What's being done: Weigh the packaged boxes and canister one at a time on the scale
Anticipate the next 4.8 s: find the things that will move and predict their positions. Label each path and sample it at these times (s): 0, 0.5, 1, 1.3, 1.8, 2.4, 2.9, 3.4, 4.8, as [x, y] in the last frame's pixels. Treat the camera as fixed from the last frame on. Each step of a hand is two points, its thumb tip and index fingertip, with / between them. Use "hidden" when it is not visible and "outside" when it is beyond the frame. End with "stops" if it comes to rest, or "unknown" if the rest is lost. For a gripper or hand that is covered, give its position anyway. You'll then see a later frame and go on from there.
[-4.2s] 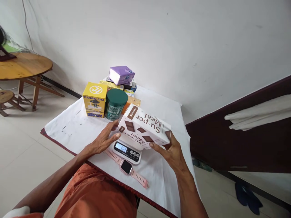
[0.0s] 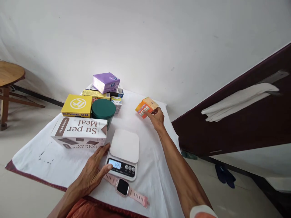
small orange box: [146, 108] [146, 102] [146, 100] stops
dark green canister: [103, 113] [103, 113] [103, 113] [103, 113] [102, 110] [136, 128] [134, 141] [136, 138] [161, 102]
right hand: [143, 112]/[150, 110] [143, 105]/[150, 104] [141, 102]/[152, 95] [111, 111]/[114, 94] [98, 119]/[99, 97] [135, 132]/[136, 107] [135, 157]/[143, 116] [128, 152]/[133, 136] [151, 106]/[163, 104]

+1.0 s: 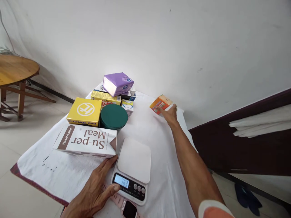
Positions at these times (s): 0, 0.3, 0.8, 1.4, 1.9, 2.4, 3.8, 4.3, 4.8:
white and brown Super Meal box: [86, 140] [86, 140] [86, 140] [86, 140] [86, 140] [86, 140] [86, 140] [87, 143] [90, 153]
dark green canister: [113, 118] [113, 118] [111, 116] [152, 148] [149, 163] [149, 155] [179, 109] [180, 112] [180, 112]
left hand: [114, 184]/[115, 156] [114, 182]/[115, 157] [116, 183]/[118, 158] [117, 186]/[119, 162] [117, 184]/[119, 160] [117, 183]/[119, 160] [117, 183]/[119, 157] [118, 184]/[119, 158] [119, 187]/[120, 170]
right hand: [155, 107]/[169, 100] [122, 122]/[126, 99] [105, 129]/[108, 101] [153, 158]/[156, 122] [151, 191]/[164, 133] [138, 174]/[145, 151] [166, 112]/[181, 111] [97, 161]/[101, 123] [104, 190]/[114, 145]

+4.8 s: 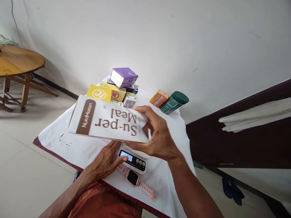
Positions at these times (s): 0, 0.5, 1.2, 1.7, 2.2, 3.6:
white and brown Super Meal box: [109, 121] [153, 137] [153, 138] [164, 114] [161, 104] [164, 103]
left hand: [126, 156]/[126, 145] [122, 150]/[126, 139] [121, 144]/[120, 133] [121, 145]/[119, 131] stops
right hand: [122, 142]/[130, 113] [159, 149]/[167, 131] [158, 156]/[162, 133] [165, 126]/[171, 115] [161, 111]/[168, 108] [153, 117]/[156, 116]

